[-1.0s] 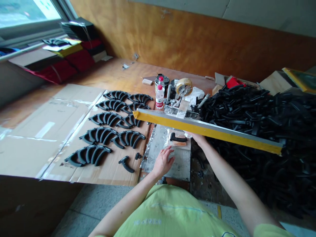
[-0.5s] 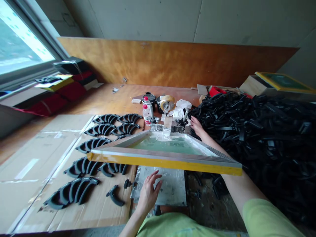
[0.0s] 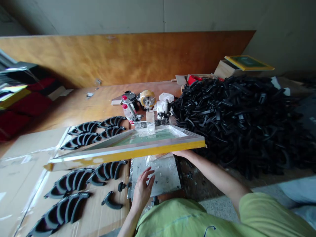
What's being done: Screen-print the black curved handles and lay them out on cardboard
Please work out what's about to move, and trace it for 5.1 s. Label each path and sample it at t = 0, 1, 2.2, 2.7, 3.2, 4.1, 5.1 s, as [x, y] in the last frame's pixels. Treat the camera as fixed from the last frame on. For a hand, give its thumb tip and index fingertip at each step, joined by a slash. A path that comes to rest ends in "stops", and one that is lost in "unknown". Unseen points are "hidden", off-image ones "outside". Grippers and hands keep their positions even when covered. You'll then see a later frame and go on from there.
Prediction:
aluminium screen-printing frame with yellow edge: [143, 142] [143, 142] [143, 142] [152, 172] [154, 166] [154, 165] hidden
small wooden squeegee: [151, 120] [151, 120] [151, 120] [151, 120] [154, 135] [145, 147] [131, 135]
left hand: [154, 176]/[155, 172] [153, 181]/[153, 177] [91, 148]/[108, 138] [122, 179]/[126, 169] [131, 177]/[132, 170] [131, 177]/[133, 170] unknown

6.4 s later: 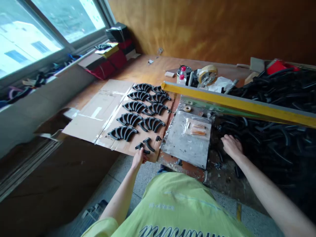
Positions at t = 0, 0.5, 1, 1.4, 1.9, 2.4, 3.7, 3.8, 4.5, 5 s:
aluminium screen-printing frame with yellow edge: [217, 105] [217, 105] [203, 127] [190, 139] [190, 138] [193, 137] [211, 104] [211, 104] [211, 104] [190, 138]
small wooden squeegee: [207, 94] [207, 94] [207, 94] [198, 106] [198, 120] [205, 100] hidden hidden hidden [204, 104]
black curved handle: [142, 148] [147, 144] stops
black curved handle: hidden [196, 128] hidden hidden hidden hidden [141, 145] stops
black curved handle: hidden hidden hidden hidden hidden hidden [222, 136] [211, 129] [195, 127] hidden
left hand: [143, 146]/[147, 157] [157, 126]/[156, 131] [165, 108]/[174, 112] [170, 136]/[167, 130] [169, 136]/[167, 131] [167, 128]/[169, 125] [144, 147]/[144, 154] [144, 146]/[142, 153] [169, 87]/[177, 96] [171, 133]/[168, 127]
right hand: [226, 142]/[222, 141] [202, 130]/[197, 127] unknown

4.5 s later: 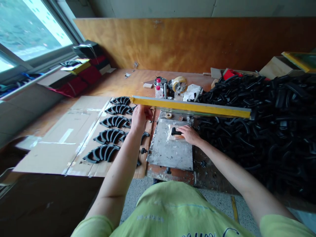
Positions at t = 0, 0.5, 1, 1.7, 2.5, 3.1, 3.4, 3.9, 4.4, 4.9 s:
aluminium screen-printing frame with yellow edge: [185, 108] [175, 143] [175, 143] [179, 130] [185, 110] [185, 110] [185, 110] [185, 110] [177, 138] [174, 144]
small wooden squeegee: hidden [175, 112] [172, 129] [175, 103] [175, 103] [175, 103] [175, 103] [175, 103] [175, 103] [172, 121]
black curved handle: [177, 132] hidden hidden hidden [143, 159] [118, 170] [119, 165] [118, 165] stops
black curved handle: hidden hidden hidden hidden hidden hidden [202, 130] [177, 132] hidden hidden
left hand: [143, 101]/[152, 107] [154, 142]/[152, 136] [154, 143]/[153, 139] [145, 119]/[152, 121] [141, 157]/[144, 160] [124, 167]/[126, 175] [123, 161]/[123, 168] [142, 113]/[147, 114] [145, 128]/[153, 129] [154, 146]/[152, 141]
right hand: [183, 133]/[178, 130] [179, 116]/[178, 110] [178, 131]/[177, 133] [196, 106]/[196, 102] [182, 144]/[178, 144] [204, 139]/[200, 134] [202, 132]/[200, 126] [183, 134]/[177, 132] [202, 119]/[198, 116] [179, 124]/[177, 125]

